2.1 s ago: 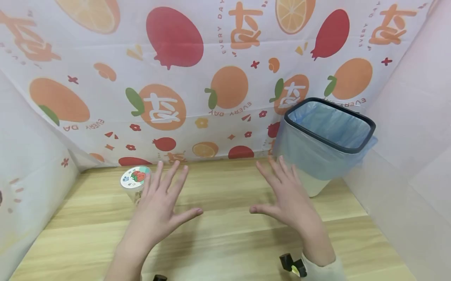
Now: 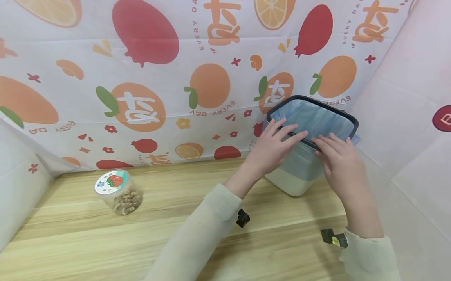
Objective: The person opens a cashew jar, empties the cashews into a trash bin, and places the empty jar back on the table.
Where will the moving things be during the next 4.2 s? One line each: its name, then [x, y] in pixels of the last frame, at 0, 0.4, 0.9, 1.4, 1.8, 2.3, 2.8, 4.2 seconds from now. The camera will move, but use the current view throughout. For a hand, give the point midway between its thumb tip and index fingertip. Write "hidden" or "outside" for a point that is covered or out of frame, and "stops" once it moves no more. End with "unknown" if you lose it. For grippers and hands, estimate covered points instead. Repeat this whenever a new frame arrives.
trash bin with blue liner: [305, 146] [300, 147] [294, 149] [287, 150] [281, 151] [269, 156] [254, 158] [217, 161]
left hand: [290, 140] [282, 136] [270, 137] [262, 139] [255, 141] [243, 147] [230, 154] [197, 167]
right hand: [304, 146] [302, 150] [299, 152] [296, 153] [291, 155] [282, 160] [268, 164] [238, 162]

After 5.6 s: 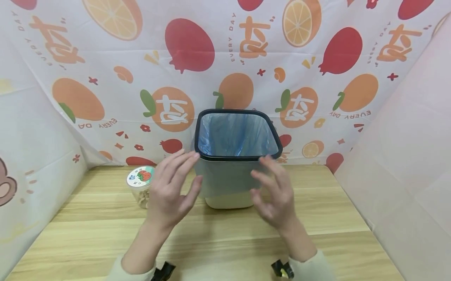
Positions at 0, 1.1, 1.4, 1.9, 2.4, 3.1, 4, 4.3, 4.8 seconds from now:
clear plastic cashew jar: [142, 196] [142, 196] [152, 193] [151, 193] [154, 193] [173, 205] [228, 219] [233, 224] [229, 225]
round jar lid with strawberry sticker: [142, 176] [142, 176] [144, 176] [145, 178] [144, 178] [164, 187] [209, 203] [214, 210] [215, 212]
left hand: [187, 166] [134, 172] [139, 174] [142, 177] [142, 178] [164, 190] [210, 205] [217, 210] [219, 212]
right hand: [241, 181] [143, 194] [141, 187] [135, 187] [134, 188] [155, 199] [200, 211] [207, 214] [203, 219]

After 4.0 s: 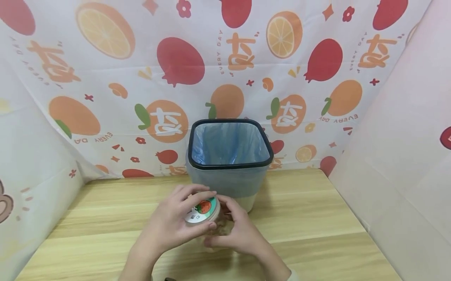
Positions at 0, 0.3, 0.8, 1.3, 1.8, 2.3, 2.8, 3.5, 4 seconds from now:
round jar lid with strawberry sticker: [202, 209] [207, 215] [207, 217] [207, 221] [209, 217] [212, 211] [211, 210] [208, 218] [207, 216]
left hand: [204, 212] [211, 216] [213, 218] [215, 223] [216, 216] [216, 208] [215, 211] [216, 218] [216, 218]
right hand: [195, 218] [202, 221] [198, 225] [197, 231] [196, 228] [197, 220] [198, 220] [196, 229] [195, 226]

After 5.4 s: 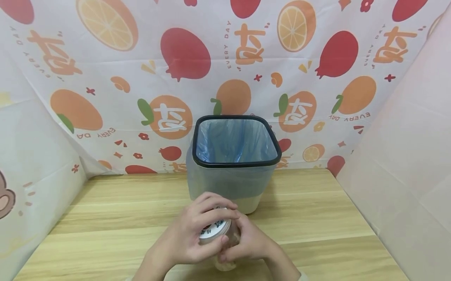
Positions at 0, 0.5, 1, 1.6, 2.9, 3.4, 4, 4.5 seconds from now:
clear plastic cashew jar: [228, 240] [228, 230] [230, 242] [232, 240] [231, 241] [229, 223] [231, 234] [228, 222]
round jar lid with strawberry sticker: [214, 228] [214, 220] [214, 231] [215, 227] [213, 231] [213, 216] [214, 223] [212, 213]
left hand: [222, 229] [220, 222] [222, 232] [223, 230] [220, 232] [218, 211] [221, 223] [217, 208]
right hand: [201, 237] [199, 227] [202, 241] [207, 231] [205, 234] [203, 221] [204, 228] [202, 219]

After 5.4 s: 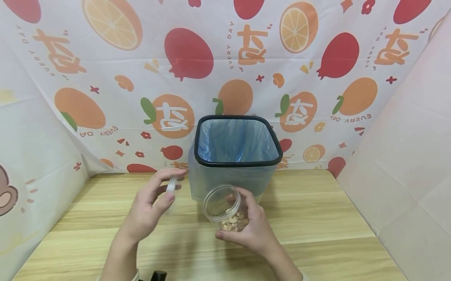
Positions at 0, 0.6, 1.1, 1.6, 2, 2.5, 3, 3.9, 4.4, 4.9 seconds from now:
clear plastic cashew jar: [227, 210] [227, 210] [229, 208] [230, 207] [230, 206] [230, 206] [230, 206] [235, 203] [242, 200] [252, 191]
round jar lid with strawberry sticker: [171, 191] [175, 201] [172, 193] [167, 194] [166, 202] [165, 211] [166, 214] [155, 214] stops
left hand: [166, 183] [157, 199] [158, 198] [167, 188] [165, 204] [162, 216] [162, 222] [177, 175] [210, 167] [209, 165]
right hand: [212, 213] [212, 213] [214, 211] [216, 210] [216, 210] [216, 210] [216, 210] [222, 206] [227, 202] [239, 194]

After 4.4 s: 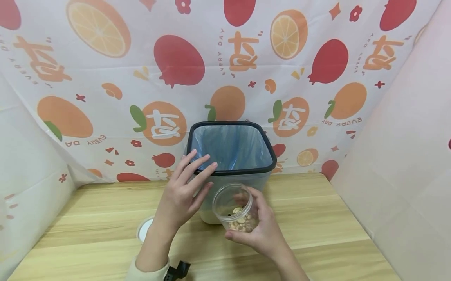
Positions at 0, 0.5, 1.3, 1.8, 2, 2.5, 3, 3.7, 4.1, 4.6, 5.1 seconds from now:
clear plastic cashew jar: [236, 208] [247, 199] [277, 160] [275, 144] [273, 139] [265, 136] [260, 137] [256, 139] stops
right hand: [221, 211] [233, 202] [263, 164] [262, 146] [260, 143] [253, 140] [247, 139] [246, 140] [245, 137] [244, 136] [246, 132]

